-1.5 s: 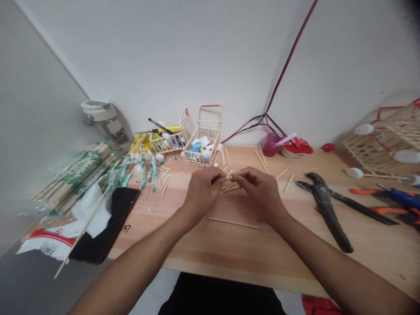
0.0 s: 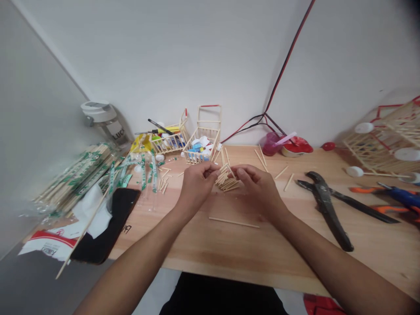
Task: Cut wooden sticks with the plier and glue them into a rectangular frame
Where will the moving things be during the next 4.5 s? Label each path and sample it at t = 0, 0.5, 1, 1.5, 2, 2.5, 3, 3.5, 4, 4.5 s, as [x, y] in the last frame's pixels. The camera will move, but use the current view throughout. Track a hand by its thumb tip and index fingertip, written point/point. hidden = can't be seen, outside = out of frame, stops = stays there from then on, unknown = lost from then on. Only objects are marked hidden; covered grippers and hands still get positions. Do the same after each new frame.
right hand: [237, 171]/[231, 170] [232, 175]/[230, 173] [233, 175]/[232, 177] stops

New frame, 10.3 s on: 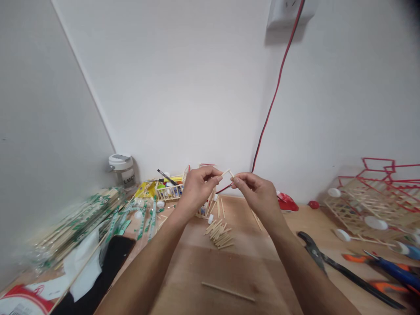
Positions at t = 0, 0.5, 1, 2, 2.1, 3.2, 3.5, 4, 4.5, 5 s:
long wooden stick: [222, 173] [221, 174] [218, 177] [219, 176] [219, 177] [218, 178] [218, 178] [218, 177] [216, 179] [216, 228]
short wooden stick: [232, 176] [231, 175] [230, 178] [230, 177] [230, 178] [231, 178] [230, 178] [230, 178] [231, 182] [228, 231]
left hand: [221, 178]/[225, 180] [221, 178]/[222, 179] [220, 178]/[222, 173] [218, 180]/[226, 171] [218, 180]/[226, 171] [218, 180]/[227, 172] [219, 181]/[228, 173] [218, 180]/[225, 171] [218, 183]/[223, 175] [220, 232]/[219, 229]
right hand: [235, 178]/[232, 183] [234, 178]/[231, 183] [232, 179]/[230, 183] [233, 179]/[230, 183] [234, 180]/[230, 183] [234, 181]/[230, 184] [234, 181]/[230, 183] [232, 180]/[228, 180] [239, 174]/[228, 182] [253, 202]/[242, 212]

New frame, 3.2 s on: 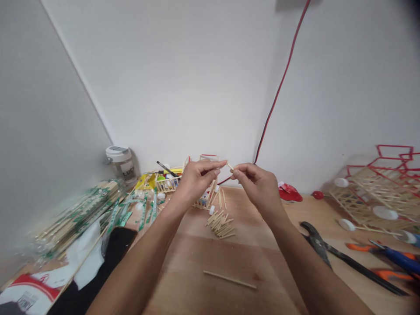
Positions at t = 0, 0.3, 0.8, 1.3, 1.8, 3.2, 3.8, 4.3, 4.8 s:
long wooden stick: [219, 169] [219, 169] [219, 168] [217, 170] [217, 219] [211, 247] stops
short wooden stick: [232, 169] [232, 169] [232, 169] [233, 173] [229, 222] [233, 257] stops
long wooden stick: [230, 280] [230, 280] [230, 280] [230, 280] [230, 280] [230, 280] [228, 285] [215, 279] [215, 277]
left hand: [219, 171]/[229, 162] [220, 172]/[229, 163] [219, 171]/[226, 161] [219, 174]/[224, 165] [221, 224]/[221, 221] [206, 239]/[214, 239] [213, 284]/[217, 281] [210, 278]/[209, 285] [211, 277]/[210, 285]
right hand: [236, 171]/[232, 174] [236, 172]/[232, 174] [233, 170]/[230, 171] [242, 164]/[229, 173] [255, 193]/[244, 203] [248, 245]/[247, 252] [254, 279]/[254, 289] [244, 273]/[245, 279] [250, 275]/[252, 281]

